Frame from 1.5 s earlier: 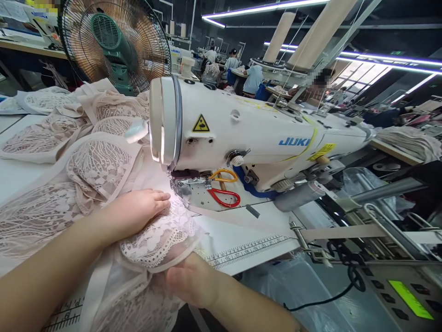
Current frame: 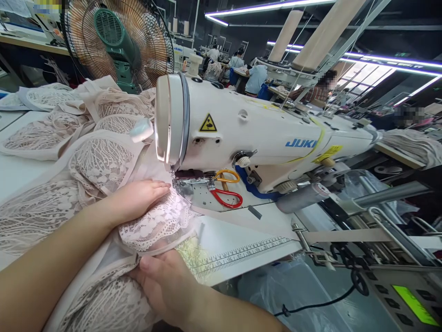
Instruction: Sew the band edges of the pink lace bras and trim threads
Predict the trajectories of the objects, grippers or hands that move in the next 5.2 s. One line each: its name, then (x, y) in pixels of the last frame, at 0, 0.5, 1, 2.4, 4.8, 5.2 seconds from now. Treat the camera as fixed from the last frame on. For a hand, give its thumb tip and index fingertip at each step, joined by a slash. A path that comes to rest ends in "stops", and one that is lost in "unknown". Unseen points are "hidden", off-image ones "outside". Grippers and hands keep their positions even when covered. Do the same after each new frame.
pink lace bra: (135, 258) (131, 252) (118, 243) (121, 254) (129, 241) (131, 235)
left hand: (161, 194)/(172, 192) (161, 189)/(156, 193) (126, 210)/(143, 198) (173, 222)/(175, 223) (163, 215)/(175, 211) (157, 204)/(176, 206)
right hand: (139, 260)/(124, 216) (134, 248)/(124, 208) (177, 274)/(176, 265) (187, 217)/(191, 224) (195, 194)/(192, 193) (186, 223)/(178, 206)

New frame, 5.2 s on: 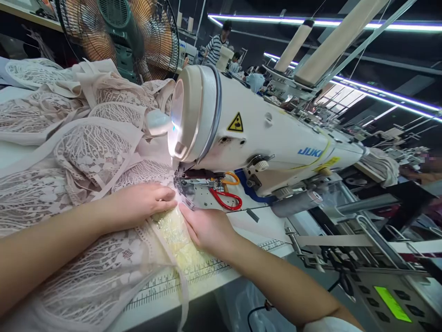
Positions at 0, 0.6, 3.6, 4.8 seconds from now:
pink lace bra: (128, 235) (122, 225) (122, 221) outside
red and orange handled scissors: (221, 191) (221, 191) (206, 186) hidden
left hand: (157, 202)/(177, 206) (155, 189)/(174, 194) (147, 177)/(163, 166) outside
right hand: (187, 224)/(178, 205) (187, 223)/(179, 205) (215, 183)/(222, 182) outside

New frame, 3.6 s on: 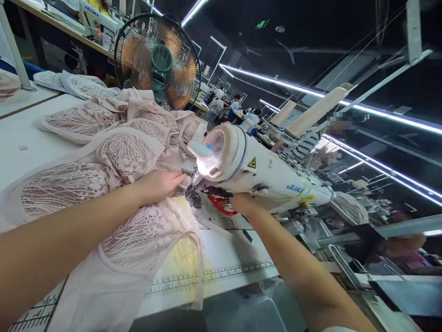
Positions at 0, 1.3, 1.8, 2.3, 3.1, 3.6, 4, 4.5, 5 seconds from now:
pink lace bra: (142, 221) outside outside outside outside outside outside outside outside
red and orange handled scissors: (221, 201) outside outside outside outside outside outside outside outside
left hand: (169, 186)/(182, 179) outside unknown
right hand: (222, 201)/(227, 201) outside outside outside outside outside outside outside outside

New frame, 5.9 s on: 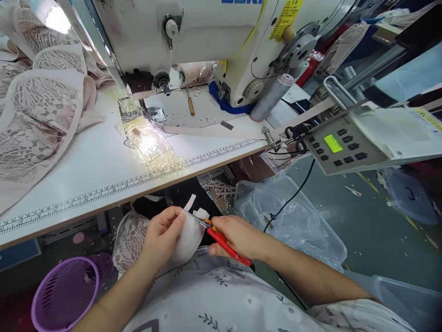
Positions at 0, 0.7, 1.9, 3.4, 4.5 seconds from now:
pink lace bra: (173, 244) (167, 245) (168, 247) (151, 248) (152, 263)
red and orange handled scissors: (213, 231) (196, 213) (228, 207) (188, 248) (195, 237)
left hand: (189, 214)/(183, 227) (192, 224)/(190, 217) (167, 246)/(165, 252) (114, 262)/(129, 261) (105, 266)/(113, 271)
right hand: (202, 254)/(221, 237) (194, 227)/(206, 222) (215, 213)/(216, 211) (190, 238)/(191, 247) (189, 241)/(200, 242)

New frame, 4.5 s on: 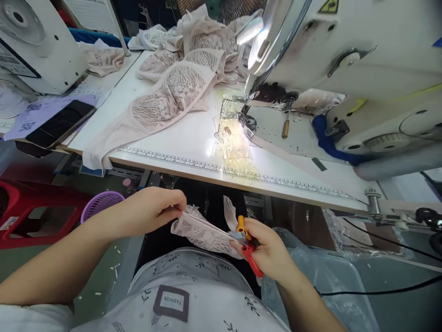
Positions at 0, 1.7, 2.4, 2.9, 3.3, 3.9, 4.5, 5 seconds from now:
pink lace bra: (204, 232) (233, 224) (214, 238) (227, 239) (228, 239) (225, 239) (172, 224) (171, 227)
red and orange handled scissors: (244, 240) (274, 237) (252, 219) (258, 226) (267, 221) (271, 213) (209, 221) (220, 226)
left hand: (178, 209)/(179, 216) (205, 195)/(192, 202) (212, 196)/(214, 197) (223, 215)/(225, 220) (230, 212)/(231, 221) (240, 216)/(237, 226) (163, 199)/(154, 195) (147, 196)/(138, 192)
right hand: (236, 239)/(248, 247) (259, 239)/(289, 251) (222, 217)/(233, 218) (236, 223)/(249, 226) (239, 218)/(248, 217) (239, 213)/(254, 210) (197, 228)/(199, 221) (206, 230)/(227, 234)

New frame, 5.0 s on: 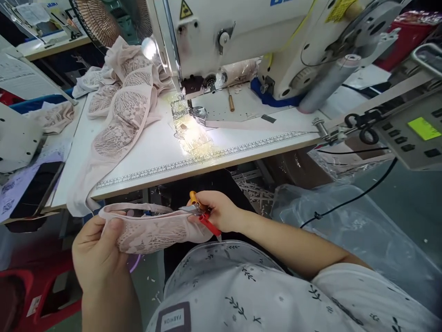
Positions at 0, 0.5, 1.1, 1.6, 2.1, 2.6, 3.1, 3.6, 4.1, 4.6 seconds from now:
pink lace bra: (155, 231) (175, 237) (198, 225) (199, 226) (200, 227) (201, 227) (201, 228) (202, 227) (204, 226) (194, 225)
red and orange handled scissors: (200, 211) (205, 211) (236, 203) (235, 203) (237, 206) (238, 206) (235, 208) (235, 210) (234, 206) (225, 214)
left hand: (124, 216)/(116, 216) (146, 207)/(140, 212) (202, 195)/(198, 206) (202, 198)/(198, 207) (207, 199)/(202, 206) (208, 197)/(210, 210) (209, 199)/(203, 209) (209, 198)/(206, 210) (205, 198)/(204, 212) (189, 201)/(192, 205)
right hand: (190, 220)/(208, 215) (195, 229)/(201, 222) (231, 220)/(244, 205) (227, 216)/(249, 208) (232, 223)/(250, 209) (231, 222)/(253, 211) (228, 226)/(248, 212) (224, 221)/(247, 216) (222, 217)/(246, 212) (216, 224)/(223, 211)

